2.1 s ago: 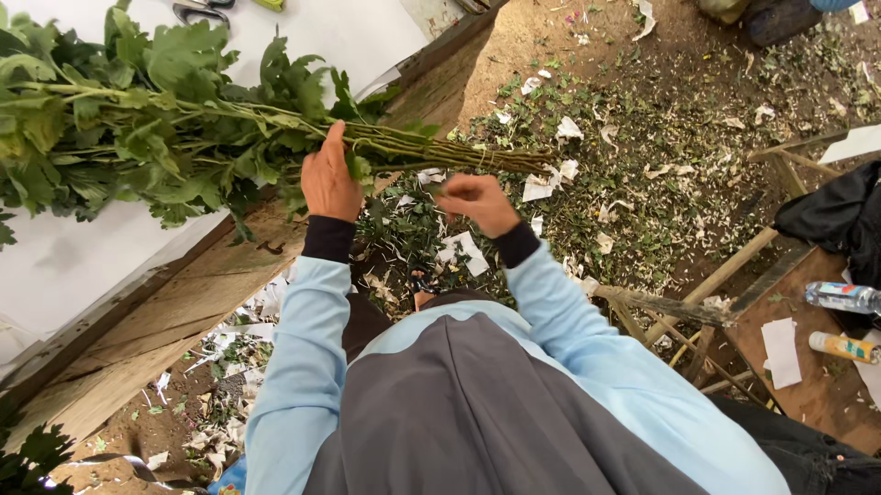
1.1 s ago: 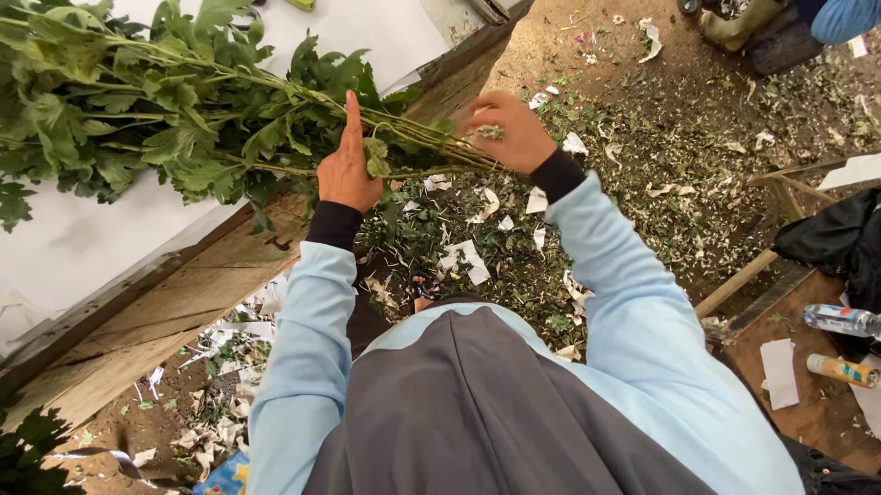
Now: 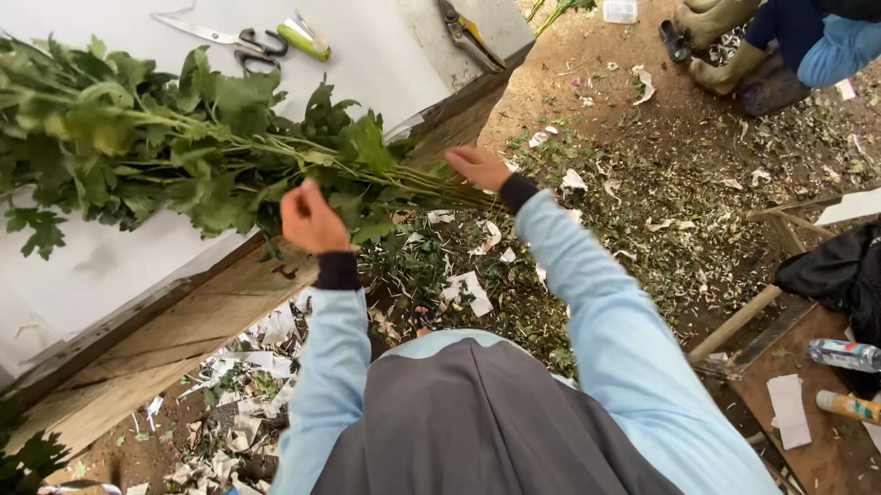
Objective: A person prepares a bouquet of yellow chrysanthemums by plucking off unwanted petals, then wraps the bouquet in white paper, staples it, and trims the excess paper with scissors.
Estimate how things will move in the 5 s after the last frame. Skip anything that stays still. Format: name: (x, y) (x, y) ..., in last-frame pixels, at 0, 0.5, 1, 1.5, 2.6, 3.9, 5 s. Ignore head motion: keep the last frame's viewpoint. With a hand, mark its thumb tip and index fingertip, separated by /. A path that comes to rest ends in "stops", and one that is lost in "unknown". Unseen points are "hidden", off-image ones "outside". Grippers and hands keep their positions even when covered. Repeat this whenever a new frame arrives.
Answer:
bouquet of yellow chrysanthemums: (151, 144) (83, 151) (76, 154) (180, 124) (203, 137) outside outside
left hand: (305, 187)/(316, 195) (136, 158)/(128, 240) (172, 228)/(10, 212) (200, 189)/(130, 211) (436, 216)/(451, 194) (142, 214)/(135, 200) (85, 163)/(108, 140)
right hand: (442, 161)/(443, 160) (427, 187)/(437, 182) (456, 245)/(480, 236) (445, 221)/(464, 213) (478, 181)/(481, 163) (85, 194)/(93, 170) outside

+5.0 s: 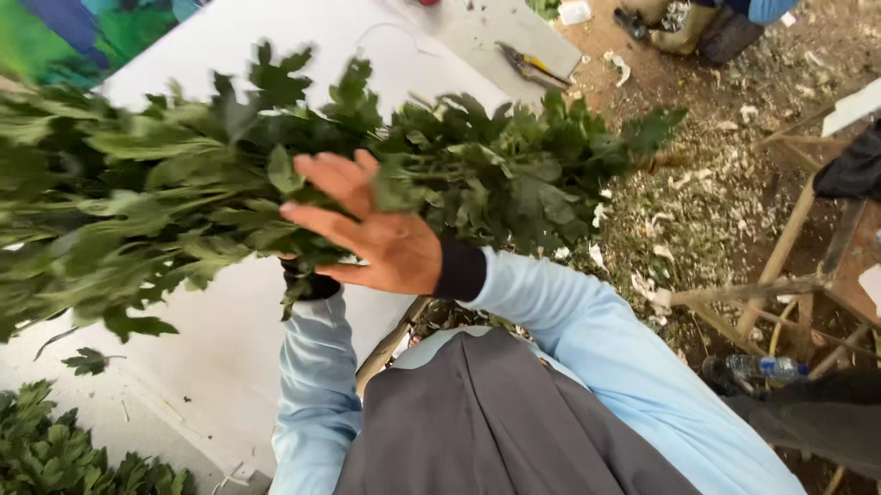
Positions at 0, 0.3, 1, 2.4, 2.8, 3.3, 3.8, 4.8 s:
bouquet of yellow chrysanthemums: (262, 179) (342, 242) (390, 195) (327, 204) (315, 212) (294, 208) (288, 218) (303, 211)
left hand: (391, 263)/(418, 241) (352, 296)/(370, 282) (458, 289)/(467, 268) (263, 172)/(257, 160) (229, 139)/(188, 145) (185, 141)/(197, 94) (194, 169)/(205, 154) (239, 234)/(239, 231)
right hand: (319, 274)/(290, 218) (382, 305)/(373, 179) (412, 115)/(368, 50) (328, 186)/(316, 120) (325, 193)/(314, 152) (284, 135)/(274, 95) (222, 176)/(235, 177) (249, 123)/(260, 130)

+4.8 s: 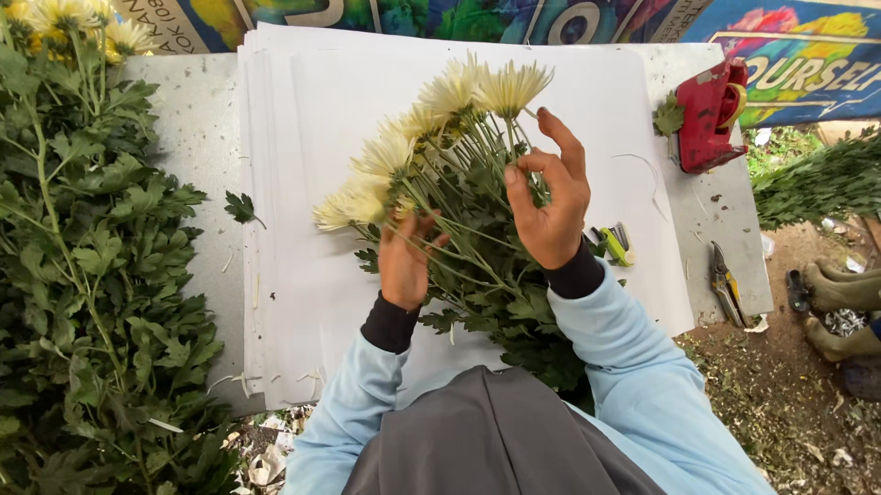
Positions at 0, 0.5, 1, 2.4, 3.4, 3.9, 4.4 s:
bouquet of yellow chrysanthemums: (482, 247) (500, 235) (520, 238) (545, 240) (532, 242) stops
left hand: (408, 222)/(400, 210) (489, 275)/(418, 182) (454, 220)/(442, 204) (489, 142)/(508, 127) (498, 141)/(499, 125) (529, 110)/(448, 112) (534, 102)/(529, 84)
right hand: (517, 167)/(517, 175) (477, 300)/(500, 244) (574, 218)/(577, 199) (650, 204)/(641, 183) (535, 175)/(545, 142) (550, 177)/(548, 163) (553, 183)/(554, 171)

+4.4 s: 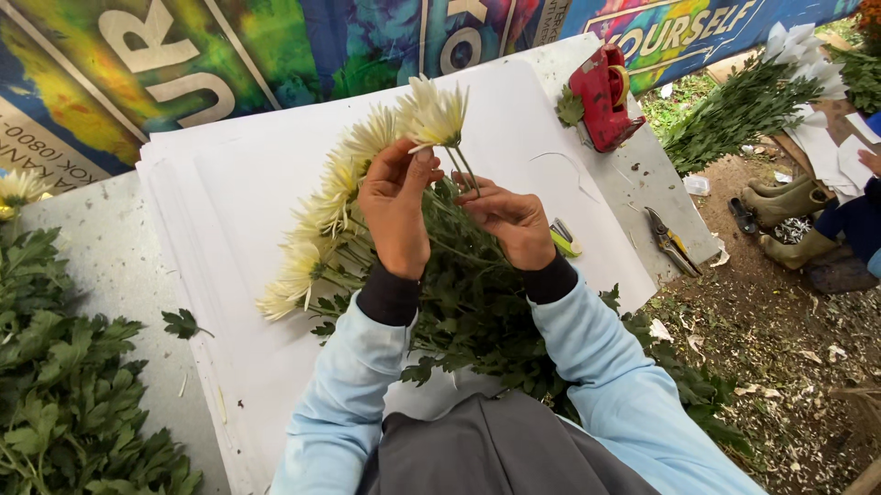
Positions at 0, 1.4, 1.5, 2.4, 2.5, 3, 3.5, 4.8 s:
bouquet of yellow chrysanthemums: (468, 282) (442, 274) (426, 253) (459, 292) (457, 299) (450, 312) (445, 294) (438, 286)
left hand: (425, 161)/(417, 144) (492, 245)/(497, 235) (520, 351)/(533, 330) (425, 210)/(430, 201) (419, 212)/(423, 204) (422, 231)/(429, 211) (421, 209)/(428, 221) (413, 243)/(403, 221)
right hand: (472, 223)/(469, 213) (494, 231)/(496, 228) (484, 227)/(487, 224) (418, 205)/(421, 195) (404, 236)/(413, 227) (395, 279)/(416, 260) (382, 210)/(379, 210) (437, 294)/(445, 286)

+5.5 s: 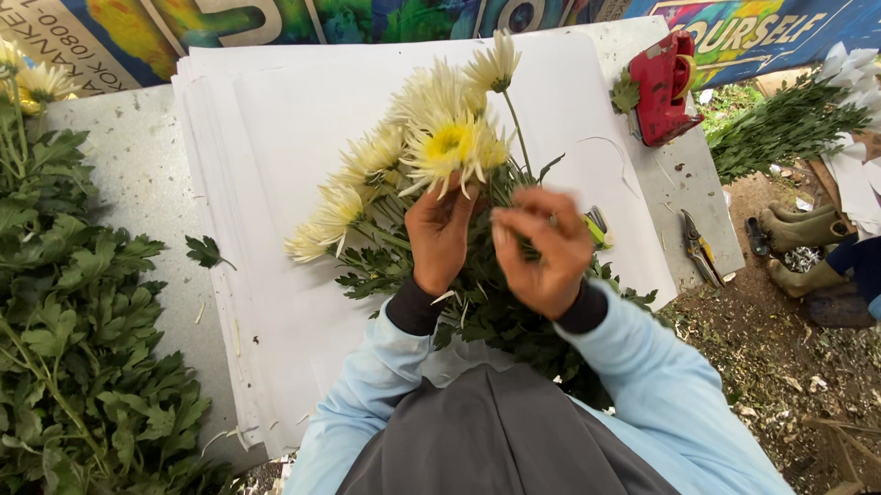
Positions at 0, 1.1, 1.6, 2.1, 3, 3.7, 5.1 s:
bouquet of yellow chrysanthemums: (479, 268) (503, 248) (493, 211) (500, 232) (509, 226) (494, 235) (523, 255)
left hand: (470, 197)/(476, 176) (481, 135)/(472, 117) (534, 270)/(557, 252) (484, 148)/(483, 134) (478, 170)/(483, 159) (455, 182)/(462, 166) (475, 228)/(452, 190)
right hand: (488, 238)/(488, 232) (517, 166)/(551, 111) (510, 155)/(511, 108) (503, 163)/(516, 126) (544, 196)/(545, 185) (554, 162)/(533, 190) (529, 227)/(521, 183)

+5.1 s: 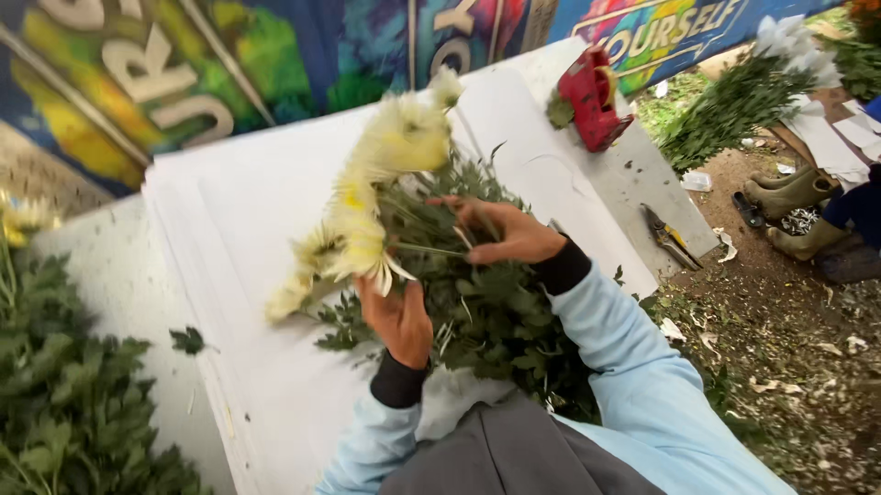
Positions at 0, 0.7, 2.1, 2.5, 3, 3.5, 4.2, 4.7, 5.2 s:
bouquet of yellow chrysanthemums: (461, 282) (515, 274) (453, 249) (471, 256) (458, 258) (473, 266) (454, 263) (447, 258) (464, 270)
left hand: (409, 266)/(379, 236) (480, 193)/(452, 165) (493, 173)/(475, 138) (399, 256)/(384, 241) (324, 272)/(335, 269) (323, 294)/(335, 291) (320, 297)/(330, 301) (318, 298)/(330, 292) (321, 318)/(330, 307)
right hand: (464, 254)/(447, 216) (513, 202)/(538, 139) (477, 310)/(479, 306) (462, 212)/(446, 181) (368, 245)/(351, 222) (357, 290)/(349, 291) (322, 305)/(333, 292) (348, 401)/(332, 392) (334, 303)/(330, 296)

